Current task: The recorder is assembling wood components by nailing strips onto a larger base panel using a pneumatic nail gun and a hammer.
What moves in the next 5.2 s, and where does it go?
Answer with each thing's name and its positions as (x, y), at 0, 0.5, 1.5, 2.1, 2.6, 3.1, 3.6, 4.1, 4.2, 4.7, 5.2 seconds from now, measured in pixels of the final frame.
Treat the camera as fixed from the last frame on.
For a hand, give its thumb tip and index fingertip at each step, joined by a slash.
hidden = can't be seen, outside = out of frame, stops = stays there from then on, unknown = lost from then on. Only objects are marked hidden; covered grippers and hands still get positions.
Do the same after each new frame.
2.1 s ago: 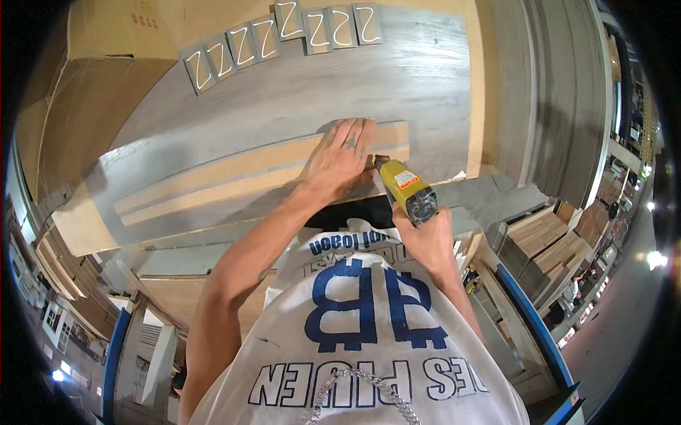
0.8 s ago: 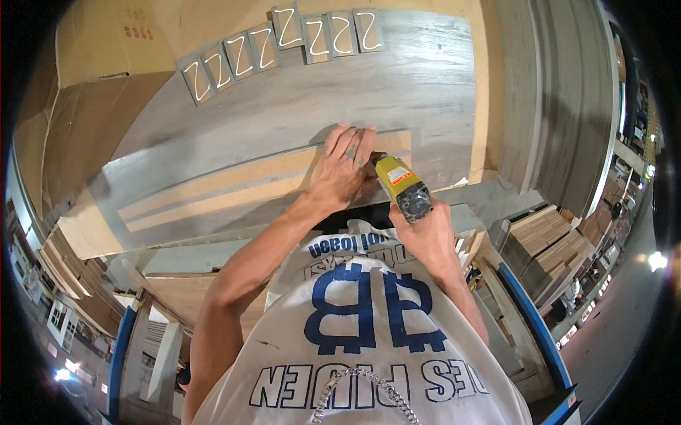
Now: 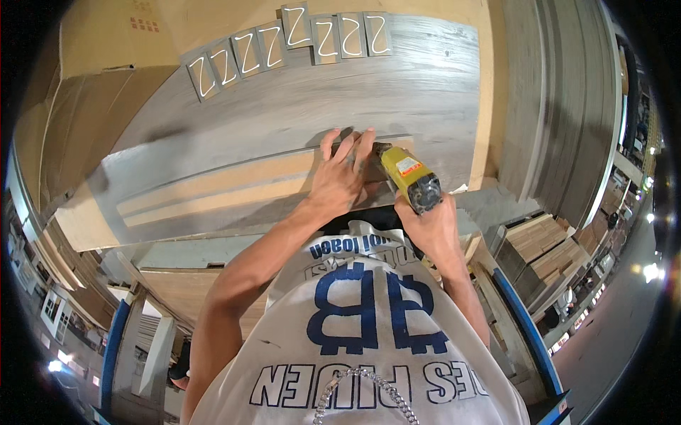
yellow pneumatic nail gun: (409, 176) (458, 128) (464, 139) stops
long grey and tan wood strip: (261, 170) (255, 168) (236, 163) (230, 154) (230, 157) (228, 158) (226, 157) (223, 154) (224, 154) (223, 158) (227, 158)
long grey and tan wood strip: (264, 192) (264, 192) (243, 177) (241, 183) stops
left hand: (370, 187)/(372, 137) (298, 212)/(287, 193) (277, 175)/(290, 170) (357, 151)/(368, 123) (353, 156)/(357, 129) (355, 157)/(356, 126) (360, 148)/(353, 132) (361, 144)/(355, 123) (361, 145)/(355, 124) (362, 147)/(354, 128) (346, 154)/(348, 129)
right hand: (398, 199)/(409, 189) (437, 173)/(454, 143) (385, 181)/(384, 130) (389, 146)/(384, 126) (385, 157)/(385, 133) (382, 159)/(383, 128) (382, 145)/(377, 127) (386, 145)/(383, 125) (387, 150)/(384, 127) (400, 154)/(378, 141) (406, 142)/(416, 142)

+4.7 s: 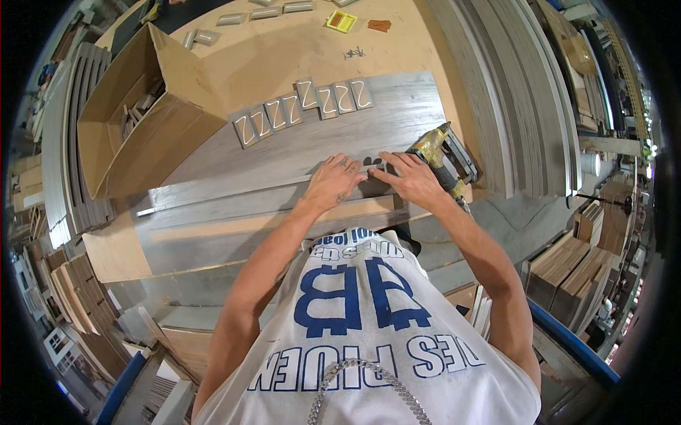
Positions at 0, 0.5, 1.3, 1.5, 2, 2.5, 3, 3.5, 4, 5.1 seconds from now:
long grey and tan wood strip: (261, 186) (263, 188) (265, 188) (264, 184) (260, 195) (271, 198) (292, 195) stops
left hand: (364, 179)/(357, 167) (353, 187)/(353, 169) (352, 185)/(345, 164) (354, 176)/(353, 159) (353, 179)/(348, 162) (376, 184)/(372, 183) (475, 228)/(470, 226) (442, 230)/(436, 227) (468, 220)/(465, 219) (567, 120)/(566, 120)
right hand: (395, 181)/(375, 172) (397, 170)/(405, 169) (376, 182)/(376, 160) (381, 176)/(380, 158) (376, 171)/(380, 161) (441, 215)/(440, 221) (469, 267)/(465, 265) (513, 294)/(509, 297) (553, 240)/(550, 240) (555, 67)/(553, 67)

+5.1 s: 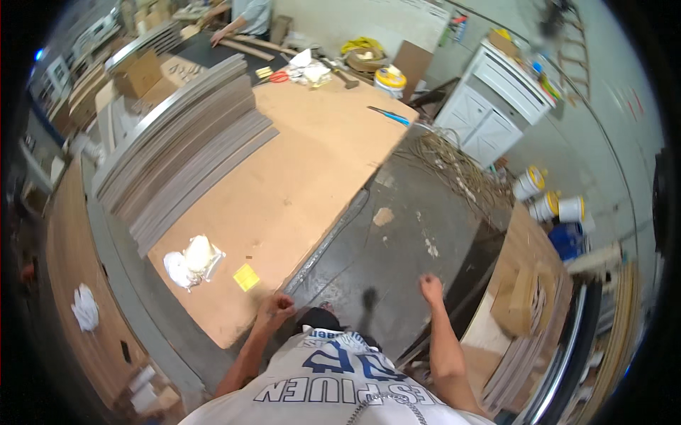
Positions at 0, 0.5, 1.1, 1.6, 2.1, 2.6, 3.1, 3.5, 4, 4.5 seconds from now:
hammer with black and yellow handle: (339, 74) (339, 74) (344, 80) (350, 61) (90, 350) (80, 355) (44, 253) (52, 196) (76, 158) (88, 139)
left hand: (294, 310)/(291, 307) (323, 277)/(318, 278) (359, 292)/(357, 296) (353, 371)/(360, 373) (193, 392)/(193, 392) (129, 359)/(127, 357) (74, 280)/(80, 284) (77, 218)/(82, 223) (112, 149)/(114, 145) (135, 139)/(141, 137)
right hand: (422, 280)/(424, 282) (359, 106)/(360, 93) (348, 97)/(348, 94) (343, 45)/(336, 45) (117, 339)/(92, 328) (83, 347)/(90, 351) (55, 246)/(59, 253) (81, 179)/(81, 186) (104, 165)/(106, 168) (109, 151)/(110, 156)

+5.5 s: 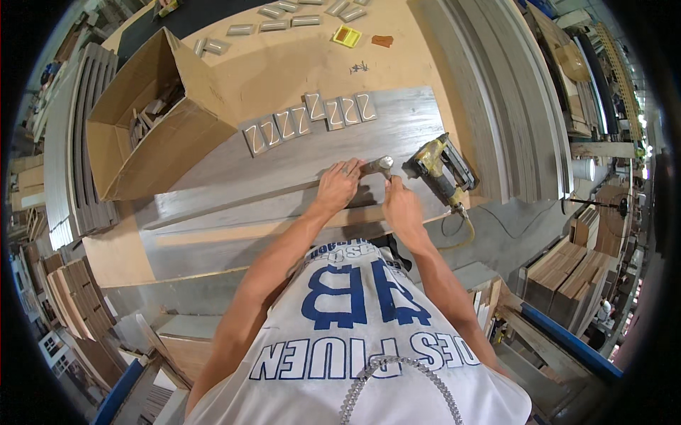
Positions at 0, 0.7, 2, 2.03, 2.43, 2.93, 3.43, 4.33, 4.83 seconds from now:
hammer with black and yellow handle: (394, 193) (395, 192) (407, 196) (409, 197) (416, 218) (418, 217) (419, 216) (391, 193) (396, 193)
left hand: (356, 180)/(363, 165) (358, 180)/(364, 164) (363, 177)/(365, 158) (365, 177)/(365, 158) (375, 174)/(371, 161) (371, 187)/(371, 163) (368, 170)/(362, 152) (359, 173)/(347, 161) (359, 171)/(350, 160)
right hand: (387, 183)/(393, 187) (388, 183)/(393, 185) (396, 188)/(400, 184) (400, 190)/(404, 185) (409, 204)/(416, 194) (410, 203)/(416, 192) (410, 202)/(417, 193) (380, 182)/(388, 182) (383, 183)/(389, 186)

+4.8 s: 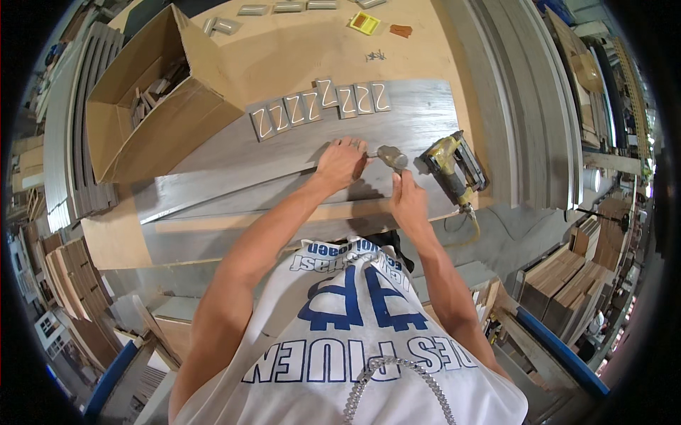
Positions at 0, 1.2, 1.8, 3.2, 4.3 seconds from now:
hammer with black and yellow handle: (404, 187) (405, 183) (400, 181) (439, 230) (424, 196)
long grey and tan wood strip: (255, 184) (257, 187) (254, 186) (262, 211) (245, 179)
left hand: (367, 161)/(358, 150) (364, 161)/(358, 150) (366, 160)/(359, 150) (368, 201)/(368, 171) (342, 161)/(340, 146)
right hand: (392, 176)/(398, 179) (393, 171)/(399, 175) (389, 170)/(397, 176) (387, 193)/(388, 169) (423, 202)/(435, 190)

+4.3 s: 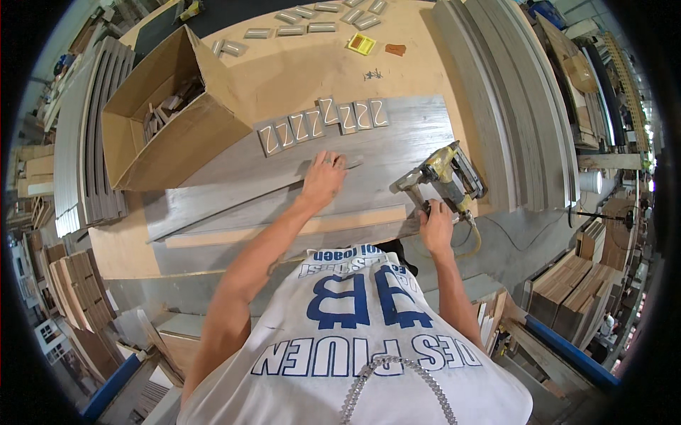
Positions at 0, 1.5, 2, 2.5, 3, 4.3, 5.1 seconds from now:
hammer with black and yellow handle: (425, 207) (378, 199) (375, 200) (389, 193) (412, 190) stops
left hand: (345, 176)/(343, 162) (340, 178)/(340, 169) (340, 178)/(342, 170) (339, 178)/(337, 168) (343, 178)/(333, 168) (339, 192)/(337, 171) (358, 227)/(361, 205)
right hand: (424, 213)/(435, 201) (371, 201)/(380, 206) (368, 202)/(377, 207) (382, 193)/(391, 199) (408, 190)/(421, 172) (366, 183)/(361, 166) (387, 220)/(382, 202)

